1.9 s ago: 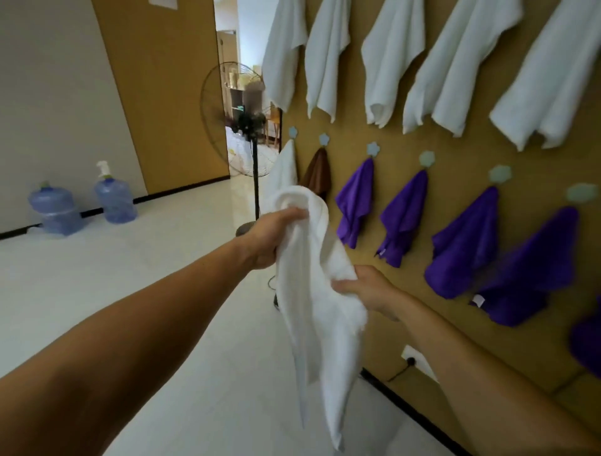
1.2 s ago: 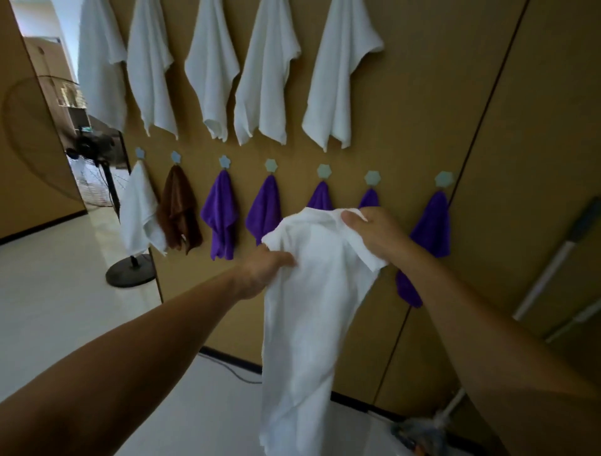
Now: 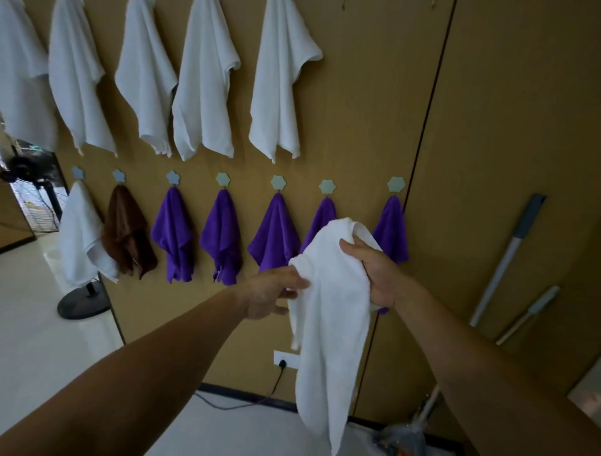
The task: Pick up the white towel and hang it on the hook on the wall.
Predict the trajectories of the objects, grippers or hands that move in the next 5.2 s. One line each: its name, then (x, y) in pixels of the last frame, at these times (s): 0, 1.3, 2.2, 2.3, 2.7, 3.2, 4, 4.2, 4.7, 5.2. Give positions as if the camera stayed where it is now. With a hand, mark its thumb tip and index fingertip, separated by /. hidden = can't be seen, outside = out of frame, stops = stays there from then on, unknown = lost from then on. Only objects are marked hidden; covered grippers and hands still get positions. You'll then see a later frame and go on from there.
white towel: (332, 315) (330, 328) (315, 347) (315, 338) (328, 325) (343, 292) (356, 203) (331, 163) (331, 89) (330, 90)
left hand: (311, 287)/(310, 281) (258, 259)/(261, 261) (256, 301)/(255, 303) (256, 283)/(254, 283) (264, 265)/(263, 259) (290, 231)/(282, 238) (351, 141)/(341, 143) (325, 98)/(322, 113) outside/(325, 8) (324, 6)/(317, 6)
right hand: (338, 241)/(327, 238) (407, 255)/(402, 263) (415, 279)/(411, 286) (419, 277)/(416, 283) (410, 266)/(411, 264) (409, 243)/(424, 251) (382, 131)/(386, 140) (364, 107)/(370, 116) (368, 1)/(375, 18) (355, 5)/outside

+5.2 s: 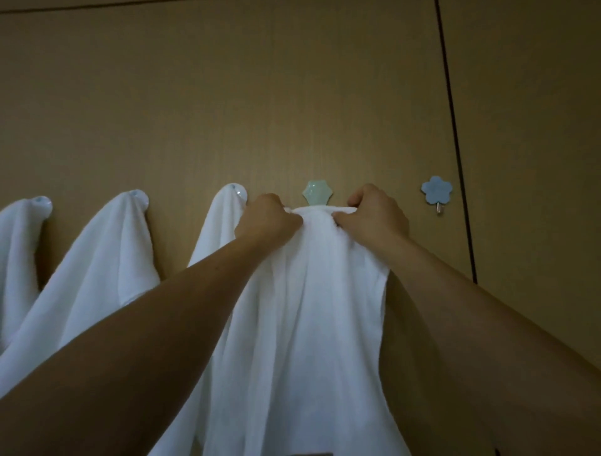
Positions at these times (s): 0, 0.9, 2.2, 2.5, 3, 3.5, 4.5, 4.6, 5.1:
white towel: (319, 338) (311, 359) outside stops
left hand: (293, 215)/(283, 215) (320, 239)/(318, 247) outside outside unknown
right hand: (335, 213)/(349, 203) (326, 228)/(322, 221) outside outside unknown

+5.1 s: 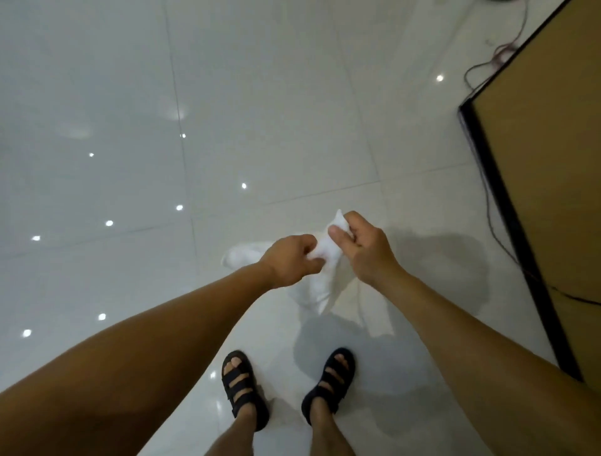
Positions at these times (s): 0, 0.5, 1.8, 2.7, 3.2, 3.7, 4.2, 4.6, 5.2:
white towel: (315, 268) outside hidden hidden hidden hidden hidden hidden hidden
left hand: (322, 265)/(311, 262) outside/(577, 48) unknown

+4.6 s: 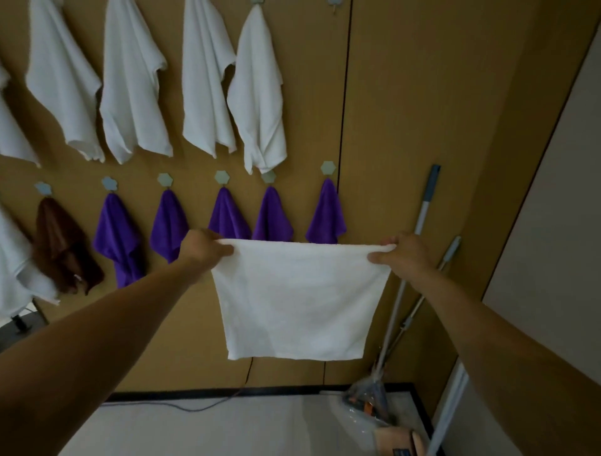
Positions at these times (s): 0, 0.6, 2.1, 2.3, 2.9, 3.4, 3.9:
white towel: (299, 299) (329, 241) (332, 93) (329, 99) (328, 95) (326, 94) (327, 105)
left hand: (231, 248)/(223, 242) (252, 160)/(254, 158) (314, 1)/(306, 4) (320, 29)/(311, 30) (324, 21)/(329, 8) (331, 36)/(324, 38) (324, 58)/(322, 60)
right hand: (367, 254)/(383, 243) (366, 162)/(370, 161) (352, 1)/(359, 0) (345, 22)/(354, 22) (341, 19)/(336, 21) (345, 26)/(342, 37) (330, 57)/(333, 53)

